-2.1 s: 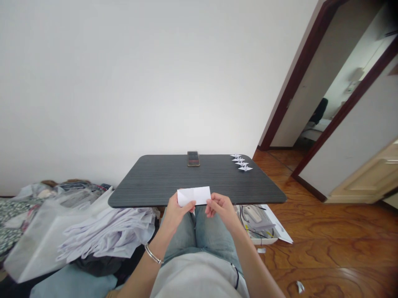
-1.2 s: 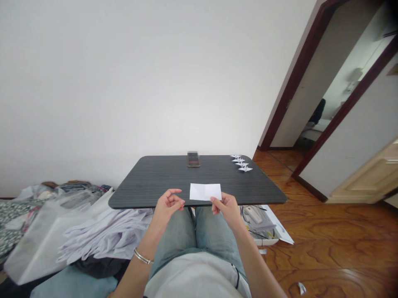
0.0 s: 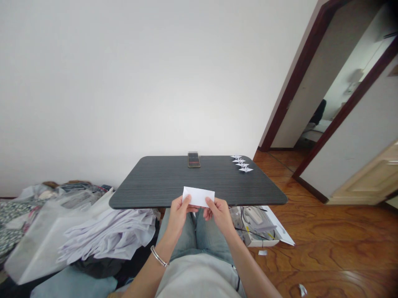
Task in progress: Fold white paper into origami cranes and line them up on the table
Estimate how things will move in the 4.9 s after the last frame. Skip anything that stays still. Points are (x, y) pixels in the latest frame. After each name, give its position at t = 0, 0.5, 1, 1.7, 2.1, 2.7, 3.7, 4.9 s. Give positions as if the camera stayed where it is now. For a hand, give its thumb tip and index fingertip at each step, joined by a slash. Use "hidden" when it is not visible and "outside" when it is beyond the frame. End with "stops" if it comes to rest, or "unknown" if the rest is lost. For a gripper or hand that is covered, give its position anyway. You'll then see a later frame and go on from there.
left hand: (193, 195)/(198, 197) (197, 199)/(191, 197) (196, 199)/(191, 194) (196, 198)/(192, 195) (196, 206)/(191, 197) (185, 204)/(180, 193) (180, 200)/(175, 185) (187, 193)/(185, 199)
right hand: (207, 197)/(205, 212) (195, 209)/(198, 215) (201, 206)/(204, 212) (206, 199)/(209, 208) (207, 200)/(211, 209) (209, 198)/(214, 207) (209, 197)/(213, 207) (207, 203)/(207, 209)

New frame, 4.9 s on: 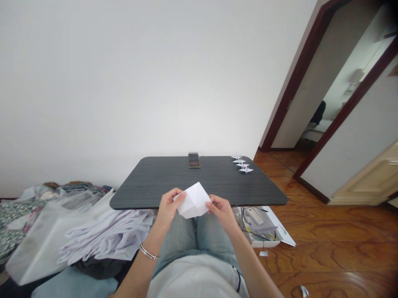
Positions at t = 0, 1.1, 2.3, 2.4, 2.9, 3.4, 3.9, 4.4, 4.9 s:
white folded origami paper: (194, 200) (197, 202) (200, 209) (200, 210) (201, 210) (199, 211) (197, 212) (198, 210) (201, 204)
left hand: (187, 193)/(185, 200) (190, 199)/(190, 198) (198, 205)/(199, 209) (199, 205)/(199, 210) (198, 205)/(198, 210) (197, 205)/(197, 211) (198, 200)/(196, 208) (194, 197)/(197, 206) (199, 204)/(193, 209)
right hand: (207, 203)/(208, 210) (209, 199)/(207, 199) (201, 209)/(203, 213) (201, 208)/(204, 213) (202, 205)/(200, 204) (203, 206)/(203, 208) (202, 206)/(203, 215) (199, 209)/(201, 218) (206, 202)/(206, 209)

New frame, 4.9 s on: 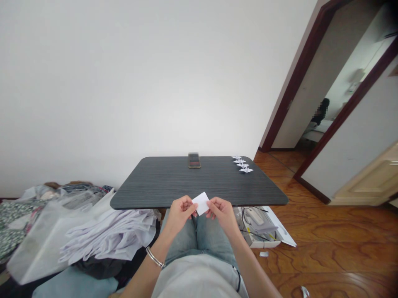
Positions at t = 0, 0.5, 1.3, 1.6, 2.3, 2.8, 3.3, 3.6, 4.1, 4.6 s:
left hand: (199, 204)/(193, 209) (199, 205)/(199, 195) (199, 205)/(199, 200) (199, 205)/(199, 195) (198, 203)/(194, 198) (198, 204)/(195, 197) (199, 204)/(196, 197) (197, 203)/(195, 201) (203, 206)/(203, 204) (201, 206)/(202, 205)
right hand: (206, 201)/(207, 209) (206, 204)/(206, 200) (206, 203)/(207, 200) (206, 203)/(206, 200) (202, 206)/(206, 215) (204, 204)/(206, 217) (207, 202)/(211, 210) (206, 202)/(210, 210) (206, 204)/(208, 211) (209, 202)/(208, 213)

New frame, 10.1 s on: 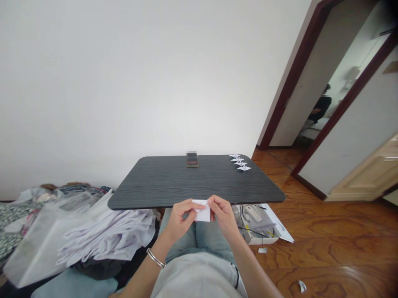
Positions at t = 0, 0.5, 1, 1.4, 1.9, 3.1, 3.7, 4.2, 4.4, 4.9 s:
left hand: (197, 210)/(205, 211) (201, 208)/(202, 207) (203, 208)/(203, 205) (202, 205)/(200, 207) (203, 203)/(198, 207) (198, 204)/(196, 208) (199, 204)/(196, 208) (199, 202)/(195, 204) stops

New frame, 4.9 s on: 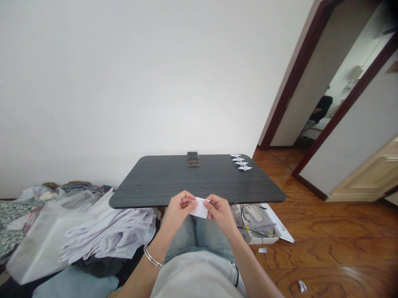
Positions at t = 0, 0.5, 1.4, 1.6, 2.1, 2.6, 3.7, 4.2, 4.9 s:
left hand: (200, 202)/(195, 202) (202, 202)/(195, 204) (199, 199)/(192, 198) (198, 198)/(190, 198) (199, 199)/(190, 195) (199, 196)/(194, 194) (208, 203)/(200, 195) (204, 200)/(196, 191) (205, 202)/(198, 192)

